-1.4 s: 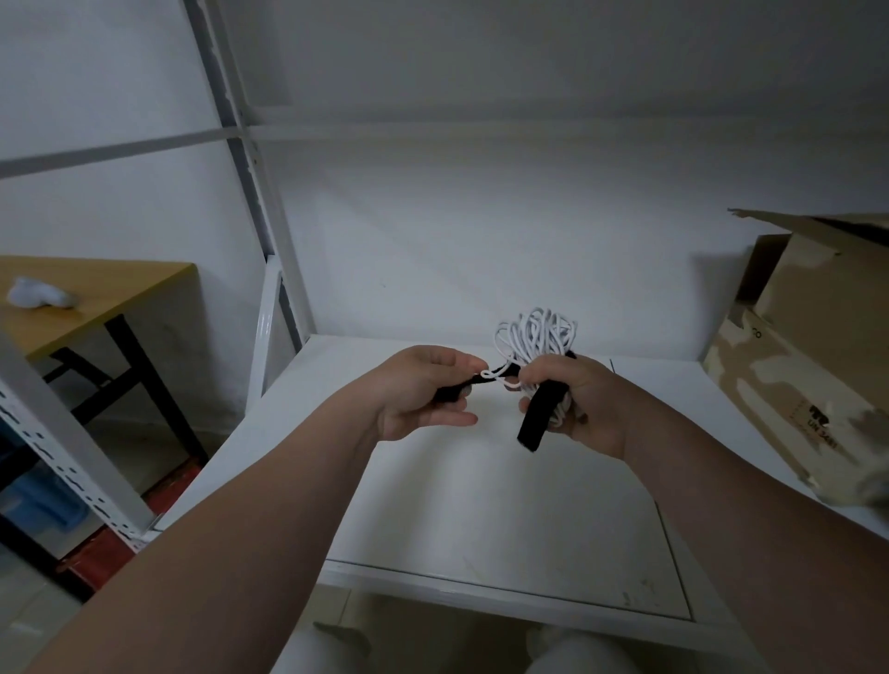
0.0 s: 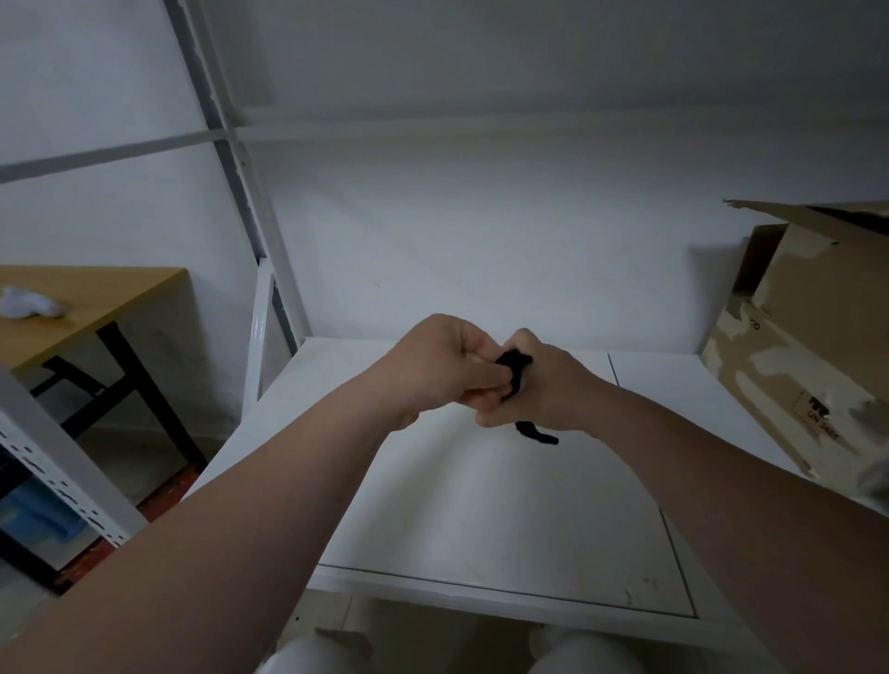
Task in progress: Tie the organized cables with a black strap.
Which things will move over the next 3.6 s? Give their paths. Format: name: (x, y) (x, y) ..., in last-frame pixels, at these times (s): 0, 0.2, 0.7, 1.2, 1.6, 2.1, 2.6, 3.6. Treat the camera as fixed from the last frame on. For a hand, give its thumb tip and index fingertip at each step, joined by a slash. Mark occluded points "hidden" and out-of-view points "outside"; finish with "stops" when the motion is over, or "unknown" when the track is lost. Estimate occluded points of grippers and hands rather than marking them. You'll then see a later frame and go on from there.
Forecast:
coiled white cable bundle: hidden (465, 404) (472, 388) (463, 373) (465, 341) (507, 411) (496, 405) (478, 385)
black strap: (514, 372) (494, 388) (495, 383) (478, 341) (469, 368) (479, 406) (505, 400) (498, 386)
left hand: (503, 377)/(507, 381) (498, 352)/(494, 352) (488, 366)/(500, 381) (457, 346)/(455, 340) (441, 321)/(462, 341) (482, 385)/(498, 375) (506, 407)/(498, 367) (489, 355)/(487, 355)
right hand: (472, 419)/(494, 369) (471, 436)/(476, 367) (486, 426)/(473, 342) (522, 334)/(517, 357) (498, 419)/(493, 434) (510, 401)/(486, 391) (520, 369)/(513, 359) (520, 410)/(509, 357)

